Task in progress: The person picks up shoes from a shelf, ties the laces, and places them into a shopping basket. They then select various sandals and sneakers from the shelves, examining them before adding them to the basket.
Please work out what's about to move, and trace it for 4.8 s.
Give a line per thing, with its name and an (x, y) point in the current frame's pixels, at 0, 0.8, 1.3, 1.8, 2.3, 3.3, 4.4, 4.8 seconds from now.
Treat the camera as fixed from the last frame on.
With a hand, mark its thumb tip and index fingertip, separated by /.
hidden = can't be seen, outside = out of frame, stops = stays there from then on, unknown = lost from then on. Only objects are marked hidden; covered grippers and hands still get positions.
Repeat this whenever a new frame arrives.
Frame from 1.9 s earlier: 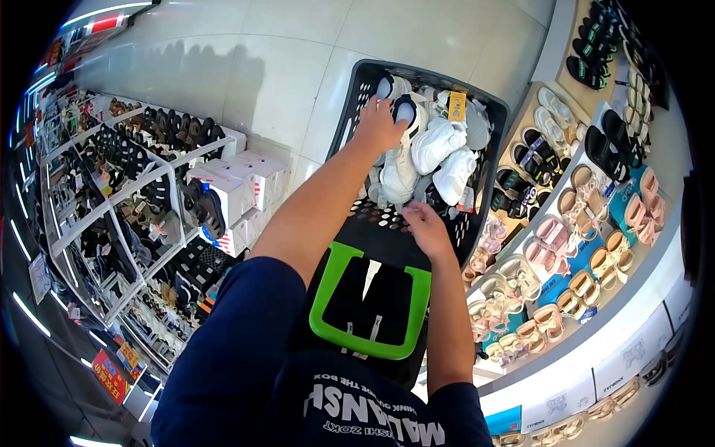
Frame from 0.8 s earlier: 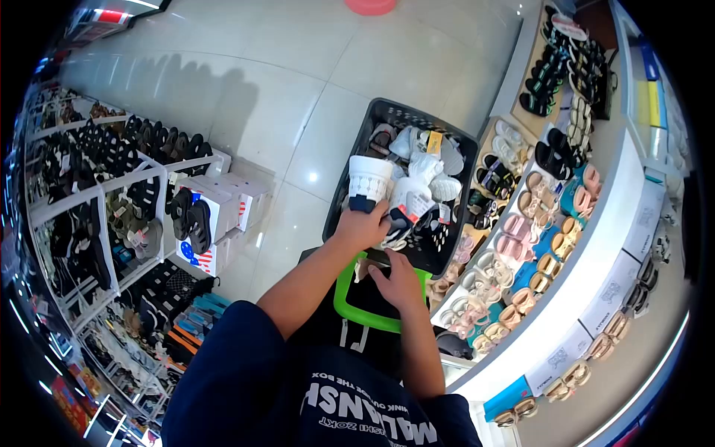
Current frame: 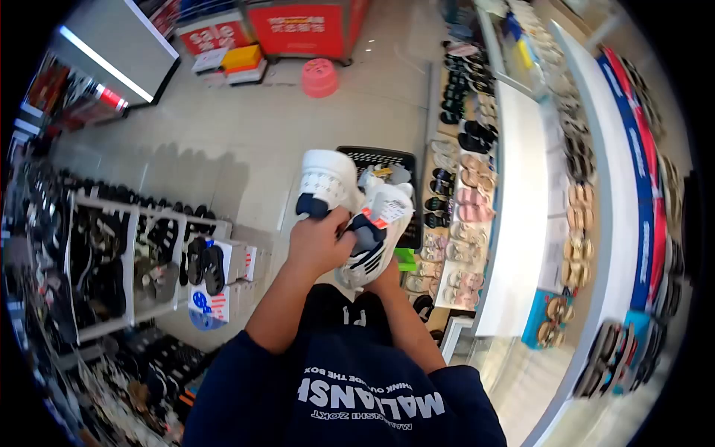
white sneaker with navy stripes: (327, 187) (327, 345) (353, 407) outside outside (365, 444) (330, 379) (327, 384)
white sneaker with navy stripes and tag: (374, 235) (342, 404) outside outside outside outside stops
black shopping basket with green handle: (385, 196) (382, 259) (358, 287) stops
left hand: (347, 233)/(343, 226) (321, 380)/(312, 374) (342, 430)/(337, 429) outside outside outside (315, 392)/(313, 384) (313, 384)/(311, 378)
right hand: (356, 272)/(363, 251) (335, 324)/(337, 317) (350, 416)/(349, 406) outside outside outside (331, 392)/(337, 390) (344, 404)/(348, 402)

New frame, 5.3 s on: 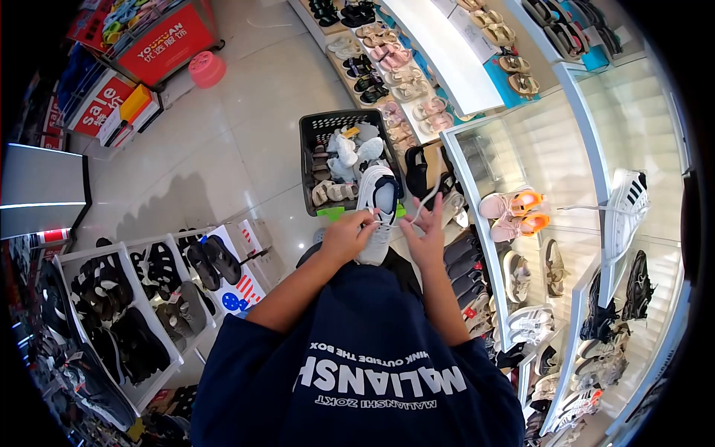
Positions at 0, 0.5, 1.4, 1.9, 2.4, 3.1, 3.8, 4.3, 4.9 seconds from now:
white sneaker with navy stripes: (377, 212) (376, 211) (371, 207) (369, 203) (369, 197) (377, 194) (379, 198) (381, 197) (380, 192)
left hand: (375, 226)/(371, 219) (363, 222)/(355, 207) (368, 211)/(372, 201) (365, 221)/(375, 207) (377, 221)/(383, 201) (375, 217)/(369, 212) (379, 225)/(374, 212) (385, 229)/(384, 222) (382, 217)/(376, 211)
right hand: (403, 223)/(439, 194) (391, 227)/(399, 224) (388, 221)/(390, 218) (384, 223)/(383, 217) (382, 223)/(382, 218) (383, 218)/(383, 211) (389, 216)/(389, 208) (390, 214)/(388, 206) (388, 214)/(390, 198)

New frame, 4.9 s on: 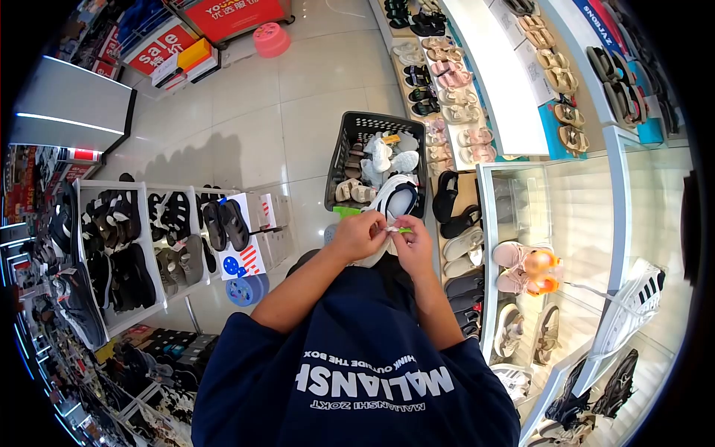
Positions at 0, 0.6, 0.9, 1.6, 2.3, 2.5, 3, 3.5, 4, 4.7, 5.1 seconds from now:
white sneaker with navy stripes: (390, 209) (381, 209) (378, 213) (356, 211) (353, 213) (355, 213) (358, 215) (506, 199) (664, 198) (660, 185) (658, 184)
white sneaker with navy stripes and tag: (630, 306) (630, 306) (630, 306) (630, 306) (630, 306) (630, 306) (630, 306) (630, 306) (630, 306) (630, 306) (596, 299)
left hand: (384, 234)/(380, 227) (373, 230)/(370, 225) (369, 237)/(363, 230) (345, 240)/(337, 236) (337, 220)/(331, 220) (338, 221)/(332, 220) (349, 251)/(342, 222) (447, 244)/(472, 180) (647, 209)/(647, 169) (648, 184)/(645, 165) (618, 307)/(625, 275)
right hand: (392, 233)/(398, 218) (381, 234)/(387, 226) (392, 237)/(394, 234) (361, 242)/(371, 237) (386, 226)/(384, 237) (392, 225)/(388, 237) (342, 267)/(374, 233) (433, 249)/(501, 248) (630, 214)/(667, 238) (639, 199)/(663, 211) (538, 263)/(548, 256)

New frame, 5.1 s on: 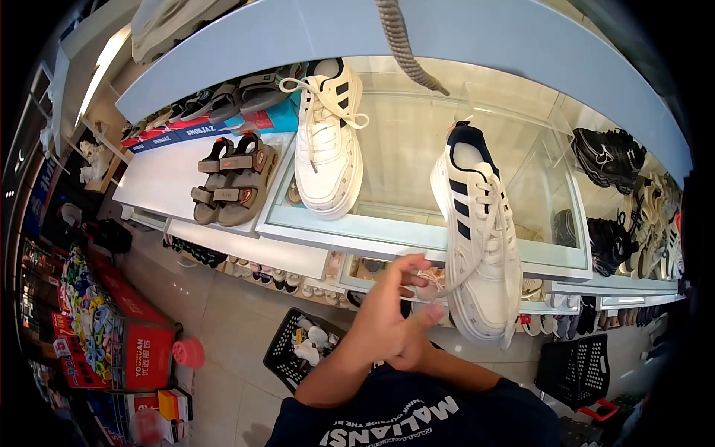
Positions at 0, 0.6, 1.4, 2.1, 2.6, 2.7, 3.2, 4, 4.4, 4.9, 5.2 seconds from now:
white sneaker with navy stripes and tag: (478, 235) (436, 299) (349, 414) (350, 411) (351, 406) (352, 404) (342, 406) (341, 404) (341, 411) (343, 405) (345, 401)
left hand: (441, 310)/(420, 256) (398, 399)/(402, 346) (340, 441)/(337, 430) (301, 434)/(301, 442) (334, 425)/(340, 430) (337, 422)/(343, 428) (333, 437)/(329, 434) (334, 434)/(328, 432) (324, 445)/(320, 445) (339, 438)/(336, 435) (340, 432)/(335, 430)
right hand: (380, 352)/(377, 341) (406, 349)/(401, 337) (346, 433)/(354, 433) (374, 411)/(380, 410) (348, 420)/(350, 406) (349, 418)/(350, 408) (340, 424)/(337, 421) (342, 429)/(333, 428) (345, 425)/(336, 423) (349, 424)/(338, 419) (352, 421)/(344, 416)

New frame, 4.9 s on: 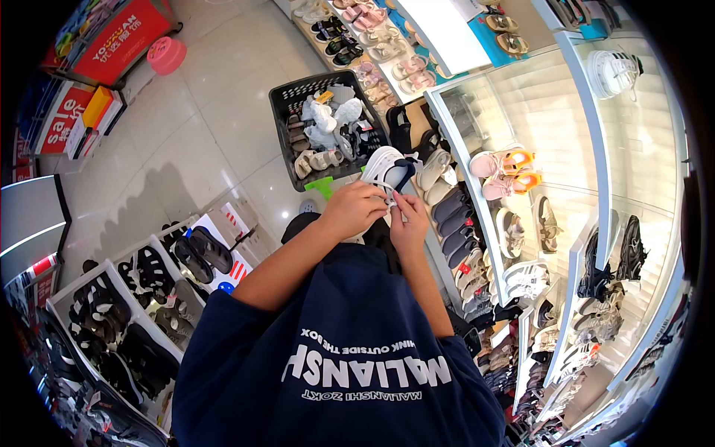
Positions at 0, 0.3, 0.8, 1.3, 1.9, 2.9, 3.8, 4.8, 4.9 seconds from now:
left hand: (384, 215)/(383, 209) (390, 208)/(387, 202) (390, 202)/(387, 194) (389, 195)/(395, 188) (388, 202)/(387, 196) (376, 198)/(369, 194) (377, 190)/(375, 186) (358, 182)/(352, 181) (354, 181)/(351, 181)
right hand: (396, 207)/(395, 192) (394, 207)/(393, 194) (393, 209)/(392, 203) (390, 203)/(395, 197) (386, 209)/(394, 206) (387, 200)/(395, 200) (393, 195)/(400, 195) stops

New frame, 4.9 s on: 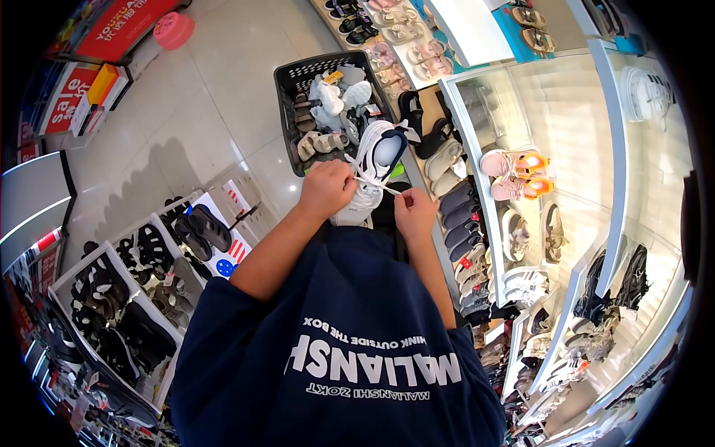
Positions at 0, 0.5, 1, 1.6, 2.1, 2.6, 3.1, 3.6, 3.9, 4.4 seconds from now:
white sneaker with navy stripes and tag: (371, 172) (370, 173) (373, 174) (572, 170) (667, 169) (660, 152) (654, 147) stops
black shopping basket with green handle: (335, 112) (335, 112) (335, 112) (335, 112) (335, 112) (335, 112) (334, 107) (332, 108) (331, 101) (314, 67)
left hand: (350, 178)/(346, 178) (345, 180)/(341, 174) (351, 212)/(347, 177) (515, 198)/(544, 154) (643, 177)/(663, 148) (647, 165)/(652, 136) (396, 174)/(390, 157) (354, 195)/(347, 179) (352, 173)/(348, 163) (338, 112)/(330, 105)
right hand: (398, 194)/(404, 198) (398, 191)/(403, 193) (360, 228)/(382, 187) (500, 214)/(577, 209) (629, 186)/(669, 197) (631, 169)/(660, 170) (480, 155)/(486, 144) (359, 161)/(364, 160) (357, 145)/(361, 144) (339, 88)/(345, 88)

